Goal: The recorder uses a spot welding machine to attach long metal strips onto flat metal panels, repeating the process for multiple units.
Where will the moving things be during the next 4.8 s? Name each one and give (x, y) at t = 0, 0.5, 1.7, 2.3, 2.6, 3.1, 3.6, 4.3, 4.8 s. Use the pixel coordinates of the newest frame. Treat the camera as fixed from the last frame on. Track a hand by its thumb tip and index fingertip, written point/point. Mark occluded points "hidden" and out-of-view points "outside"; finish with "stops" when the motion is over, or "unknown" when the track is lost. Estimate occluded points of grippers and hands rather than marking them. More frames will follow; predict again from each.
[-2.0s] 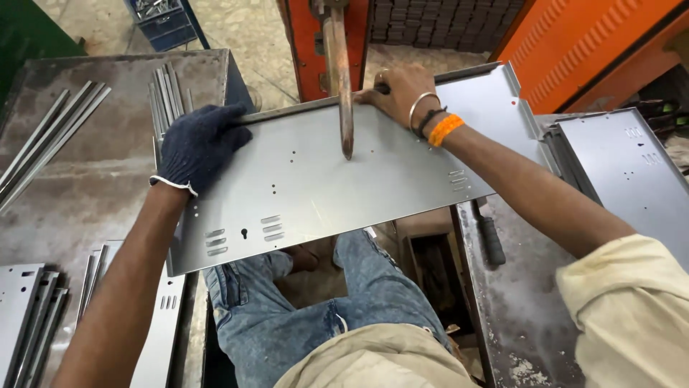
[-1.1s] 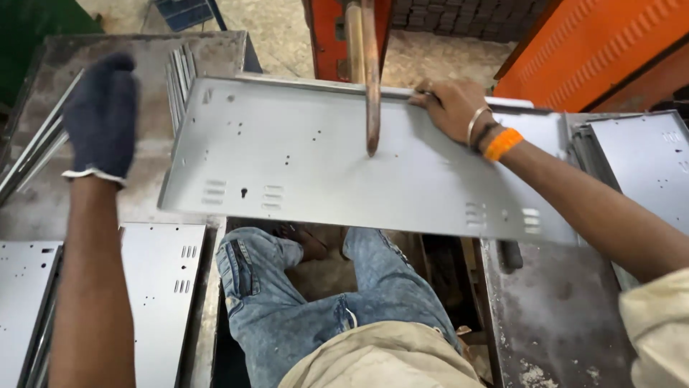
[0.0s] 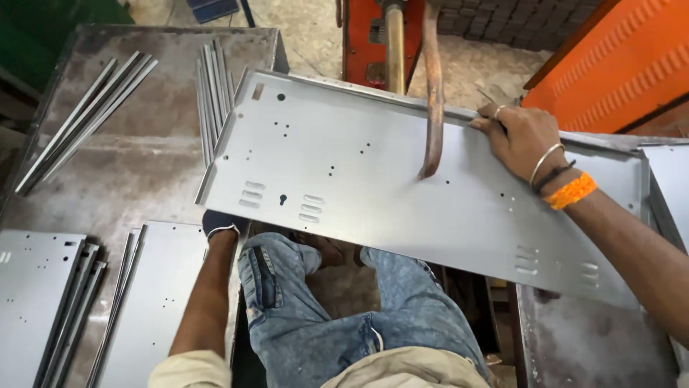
grey perforated metal panel: (425, 183) (426, 180) (430, 178) (421, 174) (423, 177) (427, 175) (423, 175) (441, 221) (446, 236)
long metal guide bar: (452, 111) (453, 108) (439, 99) (422, 103) (423, 105) (429, 104) (435, 102) (450, 142) (460, 157)
thin metal strip: hidden hidden (437, 107) (422, 112) (424, 113) (430, 112) (434, 109) (449, 149) (459, 163)
left hand: (239, 201)/(232, 196) (222, 209)/(220, 197) (294, 127)/(284, 128) (262, 108)/(262, 102) (268, 112)/(270, 108) (269, 109)/(271, 85) (277, 112)/(280, 104) (294, 162)/(290, 151) (304, 173)/(298, 164)
right hand: (478, 121)/(483, 117) (475, 117)/(480, 112) (450, 98)/(449, 90) (453, 107)/(456, 99) (448, 106)/(460, 100) (448, 106)/(459, 100) (446, 102)/(461, 98) (461, 148)/(483, 149) (468, 160)/(483, 158)

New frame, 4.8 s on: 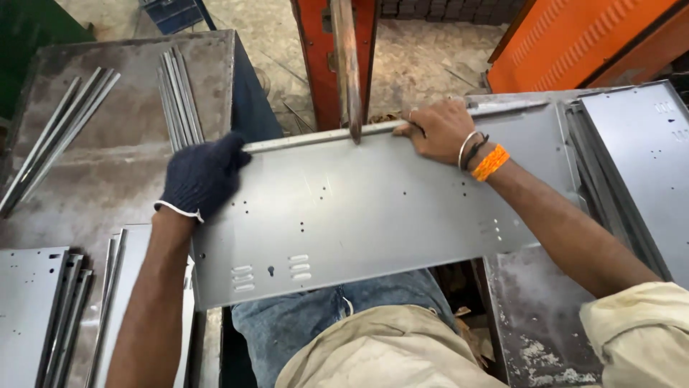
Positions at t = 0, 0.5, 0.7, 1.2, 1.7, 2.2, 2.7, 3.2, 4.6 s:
grey perforated metal panel: (385, 202) (430, 195) (439, 196) (487, 181) (512, 179) (370, 198) (305, 201) (298, 205) (229, 239)
long metal guide bar: (388, 126) (427, 120) (439, 117) (478, 110) (496, 108) (380, 121) (314, 125) (312, 127) (253, 155)
thin metal strip: (388, 131) (427, 126) (440, 124) (481, 117) (500, 115) (379, 129) (314, 133) (312, 134) (252, 161)
left hand: (244, 156)/(237, 149) (288, 140)/(281, 136) (295, 148)/(288, 146) (328, 107)/(327, 86) (321, 102)/(331, 76) (247, 149)/(234, 137) (266, 147)/(254, 118) (317, 133)/(307, 132) (251, 163)/(235, 159)
right hand: (397, 128)/(413, 126) (434, 123)/(450, 113) (444, 128)/(462, 124) (478, 113)/(507, 112) (498, 112)/(526, 107) (416, 125)/(427, 110) (386, 119)/(394, 117) (379, 123)/(398, 123) (397, 134)/(384, 106)

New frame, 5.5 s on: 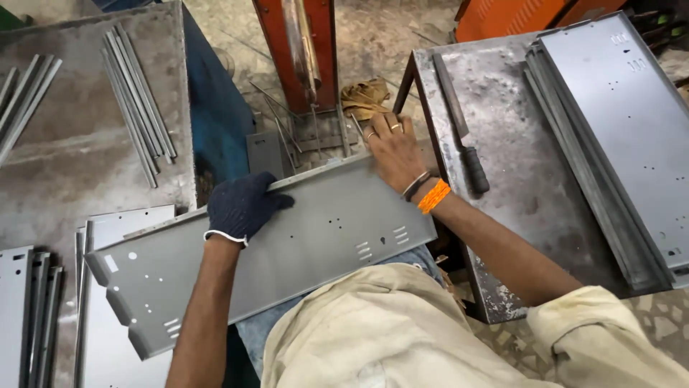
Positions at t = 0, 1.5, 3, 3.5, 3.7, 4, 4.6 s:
grey perforated metal panel: (274, 250) (111, 326) stops
grey perforated metal panel: (624, 140) (624, 140) (596, 115) (543, 167) (530, 153) (467, 112) (312, 144)
long metal guide bar: (280, 183) (228, 230) (603, 150) (561, 160) (576, 104) (514, 56) (429, 42)
thin metal strip: (280, 190) (27, 313) stops
left hand: (292, 201)/(272, 186) (134, 266)/(135, 254) (467, 203)/(468, 202) (504, 210)/(505, 191) (454, 188)/(456, 166) (397, 190)/(391, 156) (255, 194)/(246, 161)
right hand: (369, 169)/(369, 143) (306, 227)/(318, 222) (582, 160)/(590, 161) (535, 158)/(531, 162) (565, 137)/(559, 144) (498, 118)/(487, 111) (469, 87)/(458, 92)

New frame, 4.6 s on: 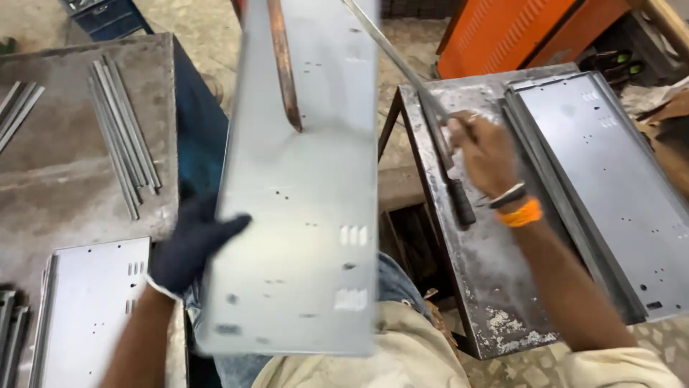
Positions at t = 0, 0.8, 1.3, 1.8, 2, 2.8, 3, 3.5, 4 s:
grey perforated metal panel: (301, 178) (303, 167) (295, 165) (300, 172) (288, 170) (284, 163) (280, 163) (282, 159) (298, 159)
long metal guide bar: (415, 81) (296, 94) (297, 93) (346, 98) (344, 101) (346, 97) (348, 98) (337, 90) (341, 90)
left hand: (250, 221)/(242, 189) (199, 155)/(184, 117) (136, 121)/(128, 101) (161, 229)/(145, 214) (181, 226)/(165, 203) (163, 206)/(155, 208) (162, 189)/(160, 190) (172, 224)/(167, 221) (154, 226)/(149, 226)
right hand: (453, 121)/(443, 126) (309, 92)/(318, 66) (321, 94)/(333, 88) (352, 103)/(369, 101) (351, 107)/(367, 104) (359, 106)/(370, 97) (361, 107)/(373, 102) (352, 100)/(362, 91) (352, 98)/(368, 95)

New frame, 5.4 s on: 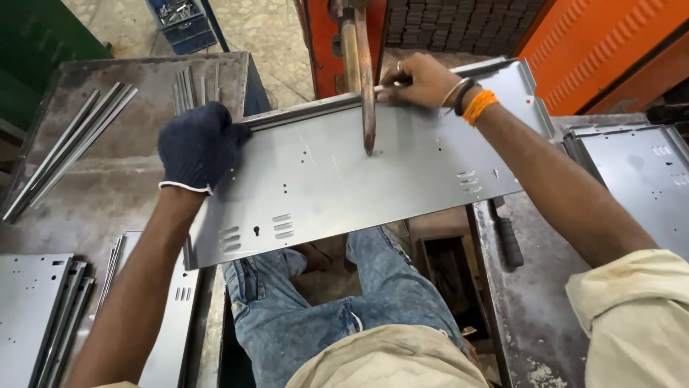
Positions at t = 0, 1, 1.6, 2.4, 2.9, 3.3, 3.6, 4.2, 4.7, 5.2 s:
grey perforated metal panel: (368, 164) (366, 159) (367, 161) (387, 197) (396, 200) (439, 206) (442, 212) (500, 196) (417, 204) (334, 210)
long metal guide bar: (366, 96) (356, 95) (362, 96) (386, 123) (393, 126) (437, 134) (440, 141) (488, 123) (420, 129) (342, 139)
thin metal strip: (366, 103) (357, 103) (363, 103) (386, 130) (393, 133) (437, 140) (440, 146) (488, 129) (419, 136) (342, 145)
left hand: (248, 132)/(224, 128) (215, 122)/(215, 116) (233, 121)/(231, 112) (253, 152)/(246, 146) (267, 153)/(260, 147) (310, 152)/(302, 149) (317, 152)/(307, 148) (333, 122)/(343, 97) (298, 151)/(290, 142) (282, 154)/(275, 126)
right hand: (383, 92)/(382, 86) (385, 96)/(395, 97) (381, 94)/(390, 95) (404, 128)/(417, 129) (417, 134)/(431, 133) (446, 142)/(468, 137) (450, 144)/(471, 140) (487, 133)/(526, 130) (434, 138)/(447, 124) (416, 136)/(423, 138)

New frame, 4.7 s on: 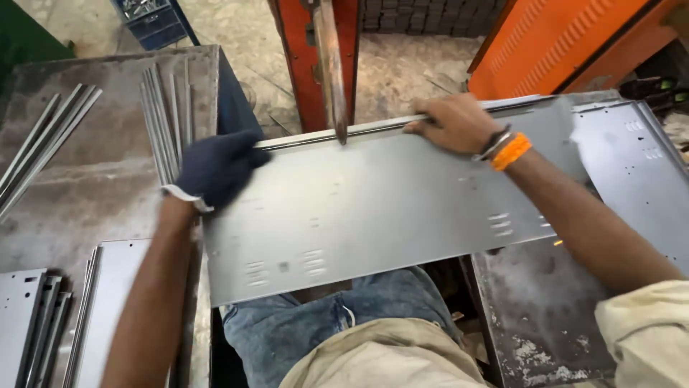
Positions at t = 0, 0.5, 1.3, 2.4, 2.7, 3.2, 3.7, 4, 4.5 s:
grey perforated metal panel: (396, 199) (313, 212) (291, 228) (221, 244) (208, 244) (210, 256) (288, 274) (300, 276) (265, 297)
long metal guide bar: (393, 123) (315, 138) (296, 145) (243, 158) (230, 158) (234, 166) (296, 203) (311, 220) (390, 204)
thin metal strip: (393, 129) (315, 145) (296, 152) (243, 164) (229, 165) (234, 172) (296, 209) (311, 225) (235, 253)
left hand: (267, 155)/(259, 147) (250, 161)/(240, 132) (308, 153)/(297, 150) (247, 166)/(229, 168) (238, 167)/(225, 164) (239, 178)/(222, 178) (310, 210)/(291, 213) (318, 237)/(306, 215) (251, 246)/(253, 235)
right hand: (409, 130)/(422, 115) (391, 130)/(398, 131) (359, 136)/(373, 133) (376, 126)/(375, 126) (362, 129)/(347, 122) (373, 143)/(349, 125) (373, 207)/(369, 172) (385, 199)/(379, 182) (419, 203)/(427, 191)

